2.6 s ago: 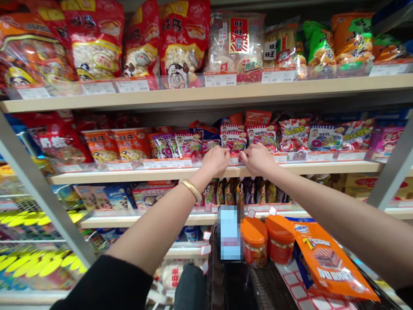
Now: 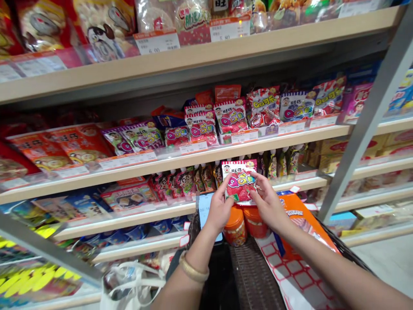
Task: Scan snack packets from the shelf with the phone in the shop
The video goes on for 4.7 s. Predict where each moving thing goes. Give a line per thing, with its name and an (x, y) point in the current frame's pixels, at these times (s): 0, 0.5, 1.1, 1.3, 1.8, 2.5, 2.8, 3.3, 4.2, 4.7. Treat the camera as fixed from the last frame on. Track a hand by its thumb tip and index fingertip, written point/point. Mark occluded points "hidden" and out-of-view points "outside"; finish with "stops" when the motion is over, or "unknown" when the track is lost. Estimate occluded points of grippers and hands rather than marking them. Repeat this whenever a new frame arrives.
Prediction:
pink QQ gummy packet: (239, 182) (240, 181) (240, 180) (240, 179) (240, 178) (241, 178) (241, 178) (246, 175) (237, 175) (236, 175)
left hand: (236, 197)/(233, 173) (239, 195)/(233, 174) (239, 194)/(232, 173) (239, 193)/(232, 174) (239, 191)/(237, 179) (240, 200)/(231, 174) (239, 201)/(232, 174) (234, 192)/(235, 179) (239, 195)/(240, 184) (228, 190)/(235, 179)
right hand: (249, 189)/(248, 174) (251, 183)/(248, 177) (252, 184)/(249, 176) (245, 191)/(247, 172) (249, 187)/(249, 169) (247, 194)/(251, 167) (249, 197)/(251, 168) (252, 193)/(256, 182) (240, 210)/(233, 188) (243, 208)/(233, 192)

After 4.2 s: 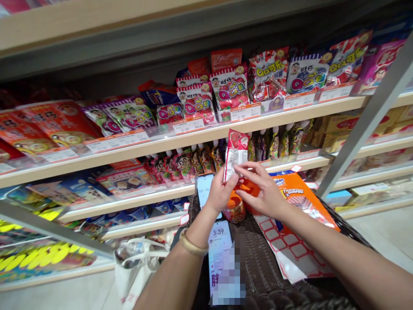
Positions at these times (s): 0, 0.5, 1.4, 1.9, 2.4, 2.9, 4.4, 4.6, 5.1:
pink QQ gummy packet: (236, 155) (235, 155) (233, 159) (232, 161) (232, 160) (231, 160) (222, 134) (200, 91) (191, 97)
left hand: (238, 174)/(238, 164) (227, 170)/(233, 159) (233, 169)/(233, 162) (224, 166)/(233, 165) (221, 164)/(231, 164) (221, 164)/(232, 164) (213, 161)/(209, 135) (192, 122)/(188, 95) (184, 116)/(186, 104)
right hand: (239, 189)/(231, 167) (241, 187)/(232, 172) (242, 186)/(230, 177) (243, 187)/(230, 180) (243, 188)/(228, 180) (243, 188)/(229, 179) (230, 154)/(229, 147) (217, 118)/(213, 112) (208, 111)/(205, 94)

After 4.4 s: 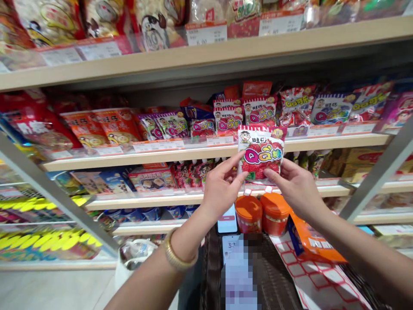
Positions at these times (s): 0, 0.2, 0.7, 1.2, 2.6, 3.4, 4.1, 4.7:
pink QQ gummy packet: (261, 152) (246, 116) (227, 117) (228, 121) stops
purple grape QQ gummy packet: (173, 126) (173, 126) (173, 126) (173, 126) (170, 103) (261, 176) (264, 177) (263, 178)
left hand: (248, 173)/(246, 151) (231, 138)/(233, 117) (217, 130)/(220, 120) (194, 134)/(200, 126) (169, 130)/(165, 107) (261, 185)/(257, 169) (263, 190)/(258, 172) (262, 189)/(257, 172)
right hand: (263, 169)/(260, 163) (251, 137)/(248, 131) (238, 128)/(238, 114) (226, 133)/(221, 131) (185, 116)/(178, 107) (269, 188)/(264, 171) (269, 190)/(271, 169) (269, 190)/(269, 171)

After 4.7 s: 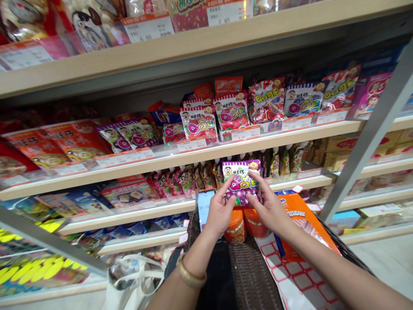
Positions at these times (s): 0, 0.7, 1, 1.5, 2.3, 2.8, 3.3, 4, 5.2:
left hand: (239, 195)/(235, 176) (234, 192)/(222, 178) (235, 191)/(226, 178) (236, 195)/(234, 179) (236, 196)/(237, 178) (238, 197)/(236, 178) (235, 200)/(233, 181) (234, 200)/(232, 182) (241, 202)/(238, 185)
right hand: (248, 194)/(247, 173) (245, 195)/(240, 175) (244, 196)/(240, 174) (247, 195)/(243, 175) (248, 195)/(248, 173) (247, 195)/(257, 170) (246, 197)/(251, 175) (245, 198)/(249, 178) (252, 197)/(256, 191)

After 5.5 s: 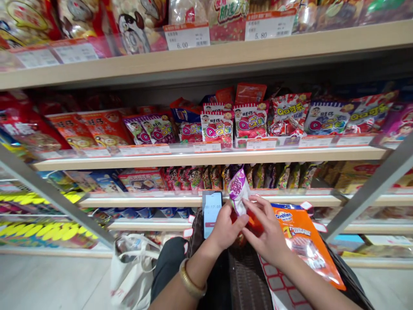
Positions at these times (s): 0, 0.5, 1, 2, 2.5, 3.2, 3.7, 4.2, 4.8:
purple grape QQ gummy packet: (239, 190) (230, 192) (230, 193) (237, 194) (199, 140) (183, 133) (185, 132) (189, 134) (189, 134)
purple grape QQ gummy packet: (159, 130) (159, 130) (159, 130) (159, 130) (159, 130) (159, 130) (159, 130) (159, 130) (165, 104)
left hand: (248, 213)/(248, 197) (223, 192)/(238, 195) (222, 192)/(237, 194) (231, 202)/(252, 195) (193, 164)/(192, 145) (175, 140)/(180, 142) (180, 148)/(185, 145) (157, 147)/(160, 138) (141, 128)/(145, 107)
right hand: (244, 223)/(243, 203) (242, 230)/(233, 215) (242, 229)/(232, 216) (242, 222)/(247, 199) (209, 154)/(207, 144) (196, 135)/(191, 113) (177, 148)/(192, 149) (174, 149)/(177, 146) (172, 121)/(168, 104)

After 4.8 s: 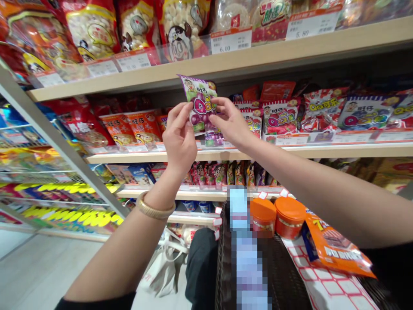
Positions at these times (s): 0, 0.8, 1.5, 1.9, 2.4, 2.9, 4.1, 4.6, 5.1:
purple grape QQ gummy packet: (201, 102) (281, 171) (278, 185) (278, 185) (278, 184) (278, 185) (271, 181) (264, 182) (263, 182)
left hand: (190, 122)/(194, 104) (269, 181)/(270, 165) (268, 192)/(272, 180) (267, 193)/(273, 181) (267, 193)/(274, 181) (268, 192)/(273, 181) (285, 194)/(281, 194) (261, 178)/(268, 184) (259, 177)/(267, 182)
right hand: (209, 117)/(206, 102) (288, 188)/(288, 171) (287, 197)/(281, 183) (286, 198)/(280, 184) (287, 198)/(281, 184) (286, 197)/(295, 177) (278, 210)/(274, 193) (278, 213)/(269, 203) (278, 212)/(270, 204)

